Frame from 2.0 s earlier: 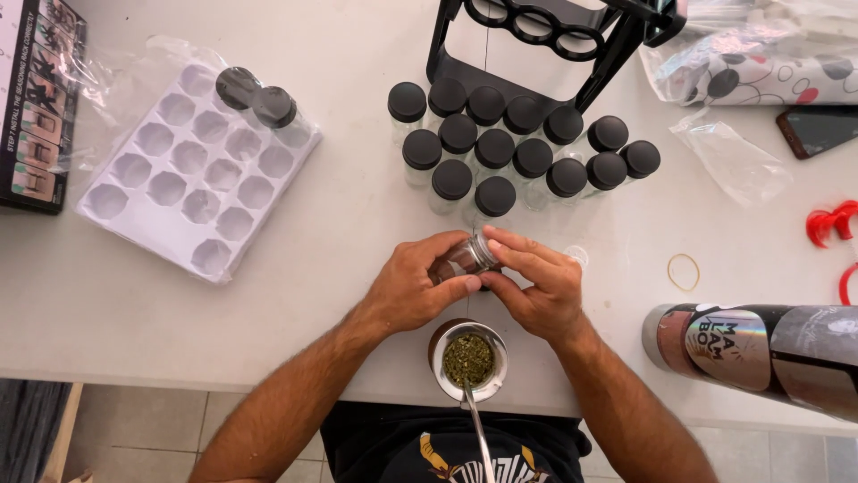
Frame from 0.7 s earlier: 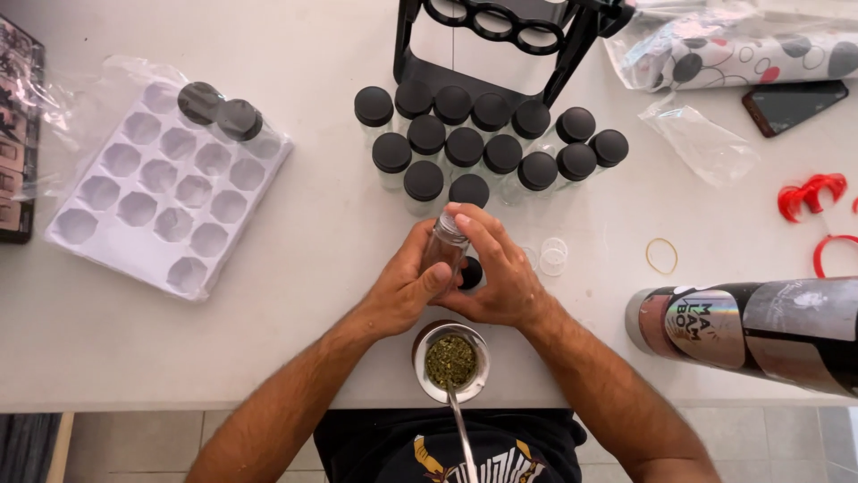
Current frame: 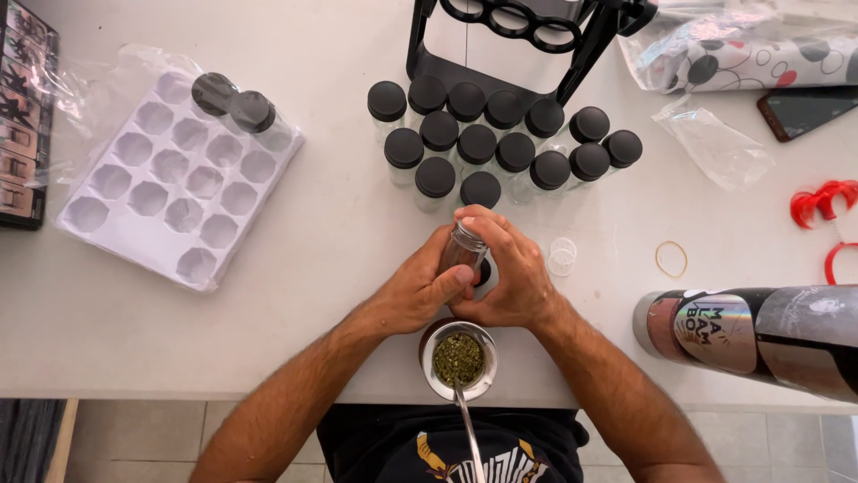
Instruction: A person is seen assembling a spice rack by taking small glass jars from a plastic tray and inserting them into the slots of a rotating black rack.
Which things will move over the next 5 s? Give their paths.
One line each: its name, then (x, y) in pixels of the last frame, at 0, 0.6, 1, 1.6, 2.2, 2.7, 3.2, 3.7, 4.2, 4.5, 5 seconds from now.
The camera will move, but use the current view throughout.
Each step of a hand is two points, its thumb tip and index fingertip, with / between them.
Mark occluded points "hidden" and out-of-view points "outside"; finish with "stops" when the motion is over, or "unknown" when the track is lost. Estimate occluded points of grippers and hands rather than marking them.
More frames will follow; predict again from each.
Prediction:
small glass spice jar: (461, 254) (437, 238) (445, 253) (456, 271) (458, 271) (489, 242) (521, 228) (516, 217) stops
black jar lid: (481, 272) (481, 272) (505, 243) (486, 265) (491, 266) (528, 242) (527, 207) (523, 199) stops
clear plastic sifter insert: (471, 232) (453, 223) (470, 244) hidden hidden hidden hidden hidden hidden hidden hidden
small glass spice jar: (228, 111) (228, 111) (228, 111) (228, 111) (228, 111) (228, 111) (228, 111) (214, 123) (205, 104) (167, 115) (347, 245)
black jar lid: (213, 93) (213, 93) (213, 93) (213, 93) (213, 93) (213, 93) (213, 93) (205, 103) (193, 78) (179, 96) (385, 237)
left hand: (468, 269)/(480, 233) (457, 261)/(447, 212) (466, 278)/(457, 230) (470, 293)/(467, 246) (476, 294)/(474, 248) (454, 266)/(436, 202) (216, 184)/(194, 210) (232, 127)/(193, 78) (218, 86)/(180, 66) (203, 123)/(138, 81) (378, 271)/(377, 213)
right hand: (454, 275)/(464, 218) (469, 269)/(479, 237) (495, 265)/(500, 220) (487, 287)/(482, 232) (477, 291)/(478, 243) (502, 259)/(522, 211) (516, 224)/(548, 197) (641, 206)/(682, 190) (554, 281)/(558, 241) (564, 273)/(561, 239) (554, 265)/(563, 258)

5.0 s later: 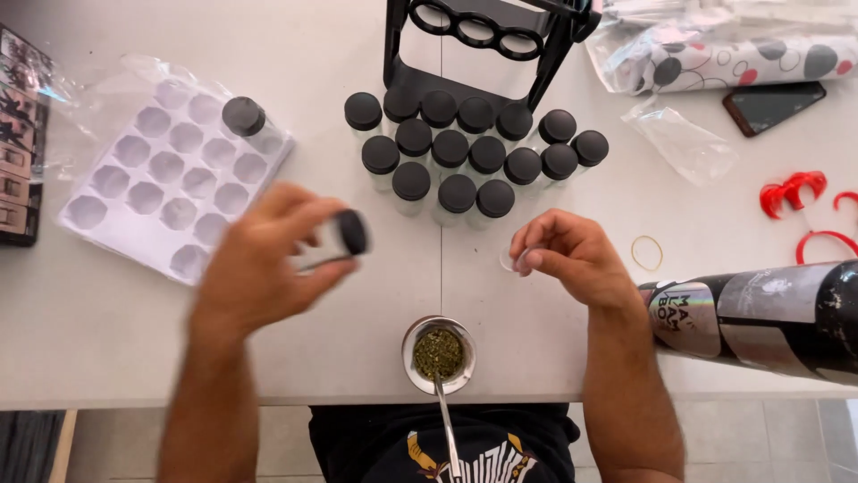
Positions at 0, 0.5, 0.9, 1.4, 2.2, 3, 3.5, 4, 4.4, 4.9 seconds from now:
small glass spice jar: (316, 241) (435, 260) (429, 266) (430, 264) (422, 256) (429, 261) (428, 261) (436, 250) (440, 262) (421, 239)
black jar lid: (351, 232) (460, 257) (454, 258) (453, 252) (449, 268) stops
clear plastic sifter insert: (524, 258) (495, 260) (474, 262) (490, 258) (519, 251) (455, 249) (455, 250) (449, 232) (446, 234) (436, 227)
left hand: (352, 268)/(349, 213) (445, 268)/(450, 239) (445, 285)/(444, 243) (444, 284)/(446, 243) (438, 272)/(432, 237) (448, 275)/(443, 239) (448, 273)/(443, 241) (438, 250)/(456, 239) (441, 257)/(469, 252) (431, 256)/(430, 227)
right hand: (524, 258)/(533, 252) (462, 256)/(449, 252) (455, 286)/(455, 245) (454, 273)/(454, 246) (480, 262)/(501, 257) (465, 258)/(445, 230) (454, 270)/(463, 245) (423, 287)/(450, 222) (415, 287)/(447, 227) (451, 280)/(462, 207)

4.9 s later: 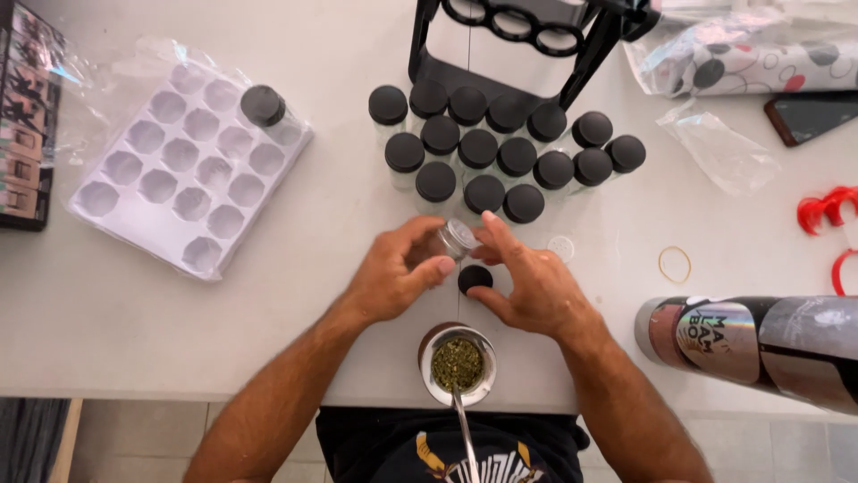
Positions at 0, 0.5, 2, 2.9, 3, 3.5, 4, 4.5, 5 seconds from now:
small glass spice jar: (444, 244) (452, 262) (465, 282) (577, 223) (566, 226) (556, 223) stops
black jar lid: (475, 280) (499, 261) (499, 281) (588, 206) (577, 208) (568, 206) stops
clear plastic sifter insert: (461, 233) (476, 255) hidden hidden hidden hidden hidden hidden hidden
small glass spice jar: (280, 126) (280, 126) (280, 126) (280, 126) (280, 126) (280, 126) (297, 122) (300, 123) (274, 122)
black jar lid: (263, 106) (263, 106) (263, 106) (263, 106) (263, 106) (263, 106) (286, 99) (296, 99) (273, 98)
left hand: (454, 262)/(453, 232) (455, 283)/(453, 243) (478, 305)/(480, 261) (453, 271)/(445, 226) (436, 261)/(424, 236) (165, 196)/(164, 198) (293, 139)/(277, 85) (315, 118)/(287, 78) (305, 116)/(261, 78)
right hand: (472, 287)/(488, 212) (490, 285)/(496, 243) (499, 274)/(506, 264) (558, 216)/(603, 180) (550, 218)/(591, 184) (563, 262)/(591, 244) (563, 277)/(571, 254) (553, 273)/(564, 247) (551, 274)/(551, 249)

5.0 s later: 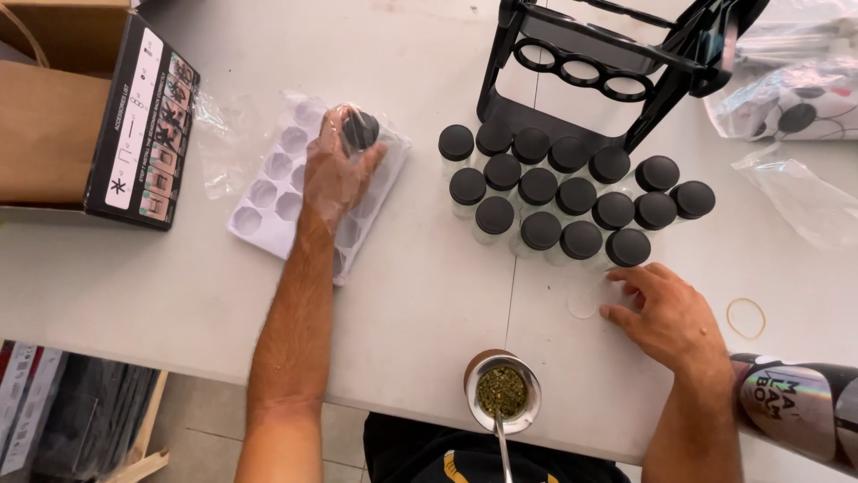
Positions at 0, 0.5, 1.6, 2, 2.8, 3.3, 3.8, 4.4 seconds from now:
small glass spice jar: (358, 149) (342, 145) (230, 176) (400, 233) (509, 298) (511, 297) (513, 290) (516, 289)
black jar lid: (359, 129) (347, 127) (175, 169) (417, 225) (549, 298) (557, 305) (609, 314) hidden
clear plastic sifter insert: (610, 291) (611, 289) (642, 297) (629, 305) (600, 309) (581, 312) (572, 302) (561, 290)
white plastic tray in clear wrap: (318, 186) (318, 186) (260, 172) (276, 224) stops
left hand: (385, 145)/(352, 111) (373, 134)/(351, 117) (190, 134)/(156, 150) (435, 245)/(413, 194) (522, 314)/(522, 283) (520, 315)/(516, 282) (521, 313)/(517, 279) (529, 319)/(521, 283)
right hand: (607, 309)/(608, 283) (607, 310)/(620, 286) (638, 304)/(629, 286) (630, 295)/(617, 285) (531, 326)/(544, 270) (541, 319)/(544, 285) (583, 315)/(589, 281) (568, 296)/(573, 275)

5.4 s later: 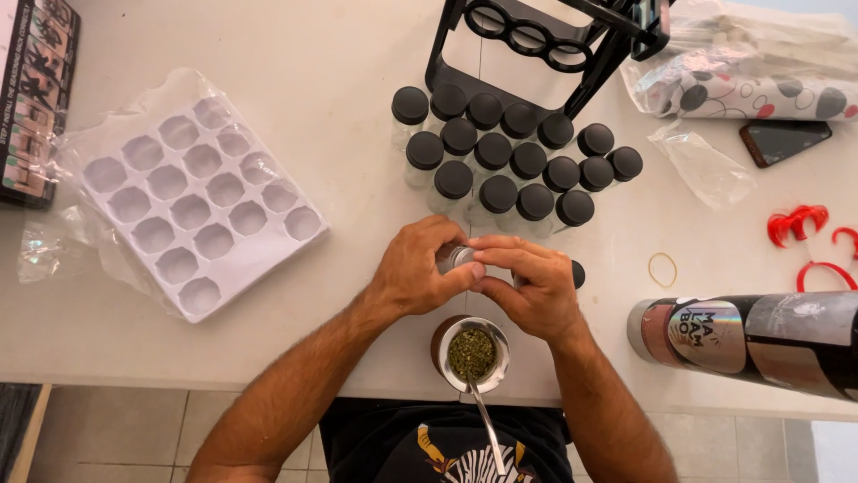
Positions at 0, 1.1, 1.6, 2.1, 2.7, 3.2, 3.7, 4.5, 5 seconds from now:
small glass spice jar: (452, 262) (430, 254) (455, 247) (468, 252) (476, 254) (475, 268) (478, 269) (474, 265) (514, 270)
black jar lid: (576, 274) (576, 274) hidden hidden (571, 273) (508, 268) (513, 270) (509, 261) (558, 283)
clear plastic sifter insert: (465, 258) (434, 246) (470, 241) (492, 249) (501, 253) hidden hidden hidden hidden
left hand: (486, 269)/(465, 251) (456, 254)/(457, 257) (463, 270)/(455, 231) (474, 276)/(474, 234) (482, 275)/(484, 234) (485, 287)/(497, 243) (492, 295)/(498, 250) (495, 289)/(496, 244) (493, 304)/(488, 220)
right hand: (466, 282)/(473, 259) (467, 274)/(483, 259) (505, 272)/(512, 239) (516, 284)/(522, 272) (561, 281)/(569, 252) (503, 283)/(507, 245) (493, 292)/(500, 249) (488, 284)/(500, 238) (522, 292)/(553, 252)

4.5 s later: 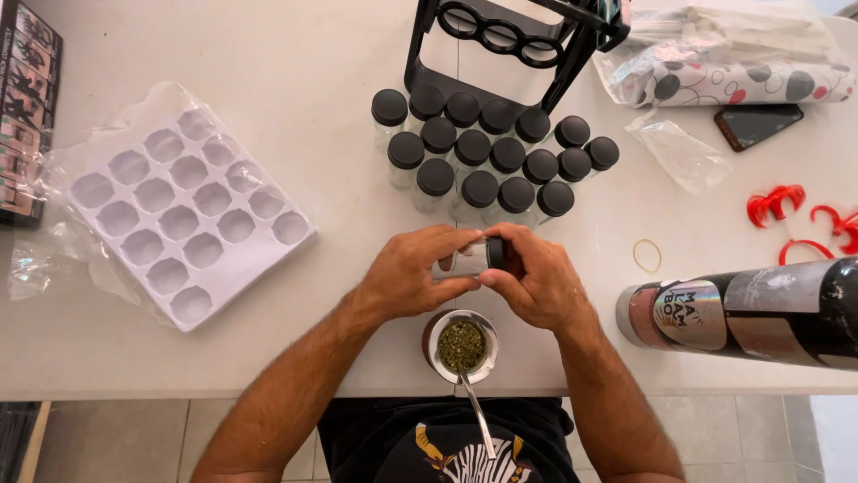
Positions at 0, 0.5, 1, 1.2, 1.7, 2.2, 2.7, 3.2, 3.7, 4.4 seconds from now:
small glass spice jar: (461, 259) (500, 261) (582, 226) stops
black jar lid: (495, 254) (543, 271) (594, 210) stops
small glass spice jar: (430, 199) (430, 199) (432, 202) (434, 210) (461, 256) (466, 257) stops
black jar lid: (434, 177) (434, 177) (438, 180) (442, 189) (493, 253) (501, 256) (511, 256) (505, 263) stops
left hand: (483, 281)/(481, 237) (480, 295)/(471, 213) (444, 217)/(422, 177) (450, 220)/(427, 189) (462, 258)/(465, 234) (475, 280)/(469, 248) (471, 279)/(465, 245) (473, 285)/(471, 246) (472, 278)/(471, 243) (466, 282)/(468, 247)
right hand: (476, 277)/(485, 231) (509, 282)/(536, 242) (571, 218)/(605, 204) (567, 221)/(601, 197) (474, 248)/(471, 233) (478, 276)/(485, 243) (493, 278)/(507, 242) (490, 282)/(503, 248) (485, 270)/(490, 246) (512, 264)/(506, 269)

